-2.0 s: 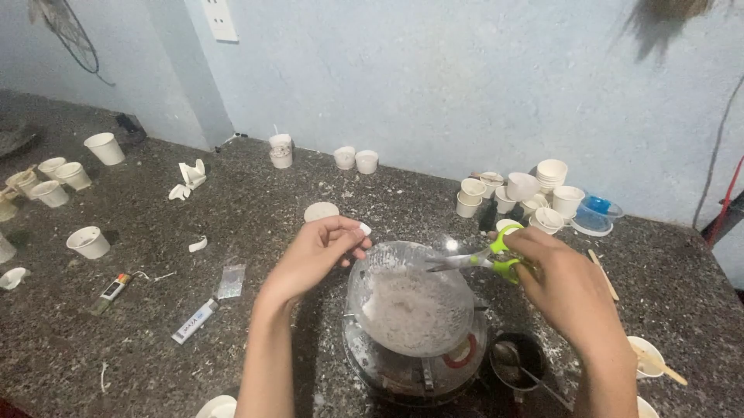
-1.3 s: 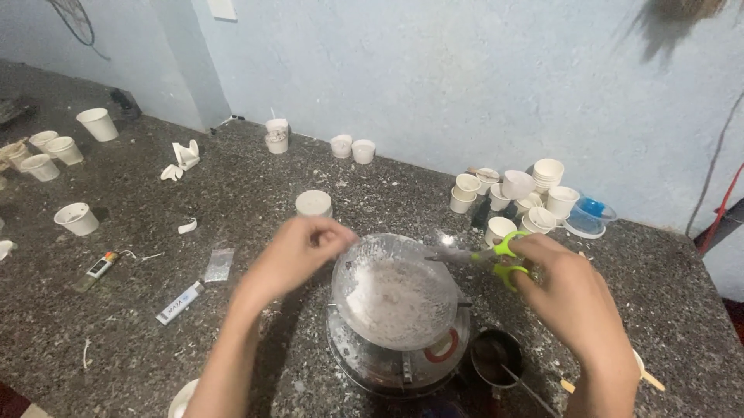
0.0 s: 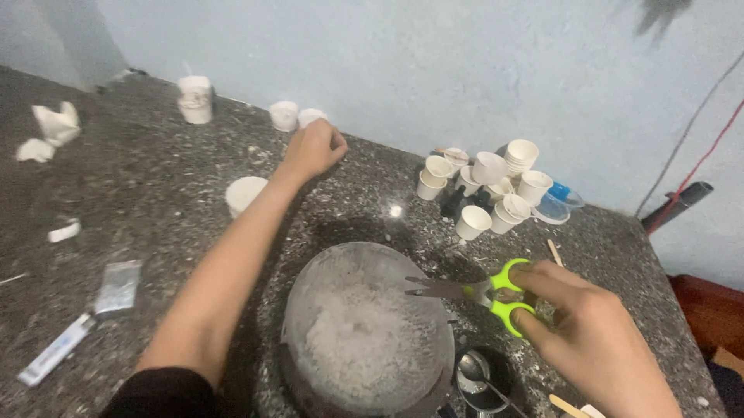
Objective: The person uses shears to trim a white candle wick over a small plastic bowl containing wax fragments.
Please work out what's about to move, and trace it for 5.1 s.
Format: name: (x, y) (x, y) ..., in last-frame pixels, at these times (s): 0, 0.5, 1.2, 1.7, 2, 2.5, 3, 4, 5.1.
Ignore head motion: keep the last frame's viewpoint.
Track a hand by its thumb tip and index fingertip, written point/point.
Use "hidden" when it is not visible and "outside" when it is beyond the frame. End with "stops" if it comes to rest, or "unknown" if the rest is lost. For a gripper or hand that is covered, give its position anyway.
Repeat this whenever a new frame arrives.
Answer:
green-handled scissors: (479, 291) (499, 263) (515, 232) (512, 215) (491, 213) (476, 216) (476, 216) (475, 217) (481, 221)
left hand: (344, 144)/(341, 155) (338, 196)/(343, 193) (394, 160)/(400, 159) (433, 203)/(437, 202) (431, 192)/(438, 181) (432, 196)/(449, 182) (429, 196)/(446, 181) (424, 191)/(432, 185) (425, 193)/(435, 179)
right hand: (517, 317)/(507, 282) (515, 292)/(514, 298) (527, 253)/(573, 277) (511, 242)/(543, 276) (478, 249)/(528, 262) (462, 251)/(530, 258) (464, 249)/(523, 263) (474, 248)/(539, 268) (474, 253)/(550, 266)

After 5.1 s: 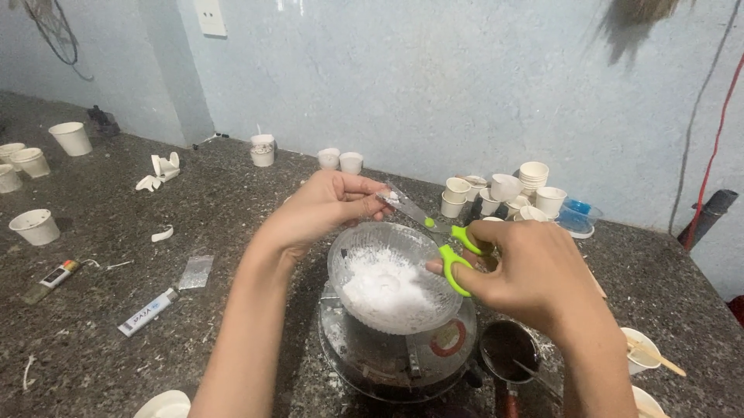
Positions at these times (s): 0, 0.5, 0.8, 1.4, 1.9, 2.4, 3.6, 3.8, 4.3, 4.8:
right hand: (435, 262)/(504, 270) (431, 259)/(495, 274) (442, 259)/(495, 275) (449, 259)/(502, 279) (430, 259)/(497, 272) (448, 261)/(500, 271) (451, 261)/(500, 274) (445, 258)/(498, 277) (425, 260)/(501, 273) (448, 266)/(494, 278)

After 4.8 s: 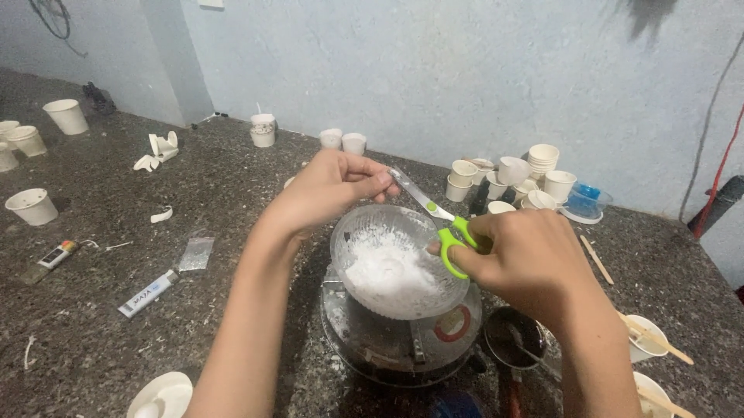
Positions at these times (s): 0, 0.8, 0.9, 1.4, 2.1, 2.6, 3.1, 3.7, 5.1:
green-handled scissors: (442, 217) (477, 222) (477, 221) (478, 225) (452, 242) (449, 246) (459, 255) (453, 228) (437, 228)
white wax chunk: hidden hidden hidden hidden (403, 203) (402, 207) (395, 205) (411, 186) (400, 184)
left hand: (393, 184)/(400, 190) (382, 213)/(381, 225) (377, 234)/(389, 237) (379, 250)/(379, 262) (397, 205)/(391, 234) (404, 205)/(406, 208) (391, 201)/(400, 200) (402, 193)/(416, 201) (389, 188)/(410, 172)
right hand: (456, 250)/(504, 263) (476, 255)/(548, 269) (479, 253)/(554, 252) (477, 258)/(552, 265) (448, 273)/(512, 277) (446, 279)/(513, 283) (457, 286)/(519, 299) (431, 261)/(511, 269) (427, 266)/(488, 280)

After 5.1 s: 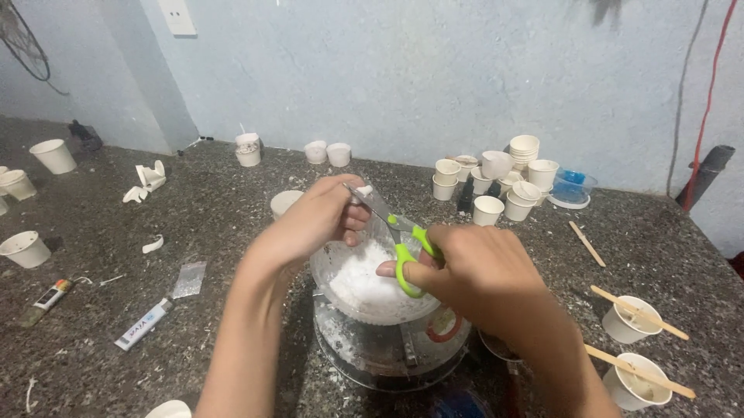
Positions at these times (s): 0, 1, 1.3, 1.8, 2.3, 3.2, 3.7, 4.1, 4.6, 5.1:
green-handled scissors: (399, 231) (400, 229) (404, 231) (407, 229) (408, 228) (411, 225) (409, 226) (410, 228) (411, 233) (419, 239)
white wax chunk: (363, 192) (350, 184) (349, 186) (350, 182) (369, 183) (369, 180) (372, 183) (363, 185) (377, 197) (374, 199)
left hand: (351, 196)/(373, 179) (350, 178)/(334, 191) (354, 181)/(334, 192) (351, 161)/(343, 189) (365, 186)/(371, 195) (359, 189)/(364, 197) (361, 188)/(365, 198) (359, 189)/(371, 197) (370, 208)/(377, 179) (370, 202)/(379, 184)
right hand: (393, 270)/(453, 277) (409, 264)/(464, 274) (405, 269)/(468, 277) (393, 264)/(470, 263) (402, 265)/(465, 279) (396, 261)/(467, 271) (410, 263)/(468, 272) (412, 264)/(474, 273) (415, 274)/(465, 282) (422, 283)/(483, 289)

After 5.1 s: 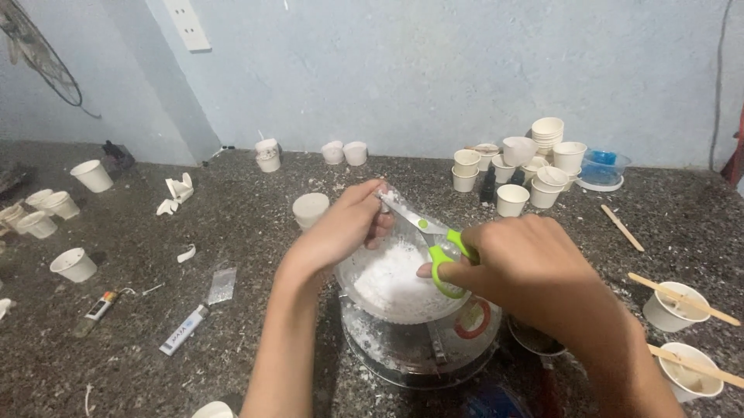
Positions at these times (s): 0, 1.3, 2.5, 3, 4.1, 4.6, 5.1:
green-handled scissors: (432, 233) (449, 259) (443, 250) stops
white wax chunk: (386, 196) (405, 221) (408, 211) (414, 209) (397, 201) (416, 209) (400, 205)
left hand: (382, 200)/(391, 180) (401, 218)/(416, 218) (402, 206)/(398, 237) (408, 202)/(421, 226) (393, 200)/(404, 220) (406, 214)/(417, 231) (395, 205)/(408, 223)
right hand: (439, 277)/(502, 280) (443, 287)/(495, 288) (440, 285)/(497, 296) (443, 286)/(486, 299) (456, 278)/(500, 292) (445, 279)/(492, 295) (457, 278)/(500, 300)

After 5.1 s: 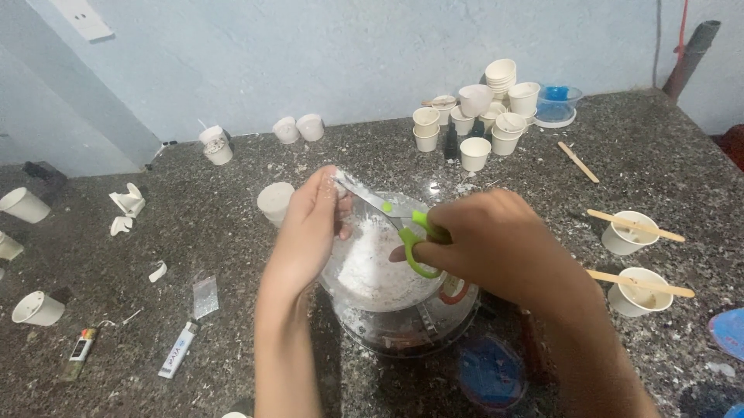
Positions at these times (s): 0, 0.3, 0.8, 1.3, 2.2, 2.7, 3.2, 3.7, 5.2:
white wax chunk: (341, 179) (339, 179) (351, 181) (339, 180) (355, 182) (345, 183) (341, 191) (349, 193) (352, 192)
left hand: (336, 179)/(354, 197) (336, 182)/(356, 190) (342, 182)/(357, 203) (333, 174)/(346, 198) (344, 182)/(359, 211) (335, 176)/(351, 206) (333, 184)/(350, 214) (340, 185)/(350, 218) (350, 184)/(357, 216)
right hand: (417, 246)/(463, 262) (411, 253)/(462, 254) (413, 251)/(463, 256) (417, 248)/(471, 249) (406, 250)/(458, 262) (408, 248)/(463, 260) (404, 247)/(451, 273) (436, 249)/(482, 261) (407, 264)/(461, 266)

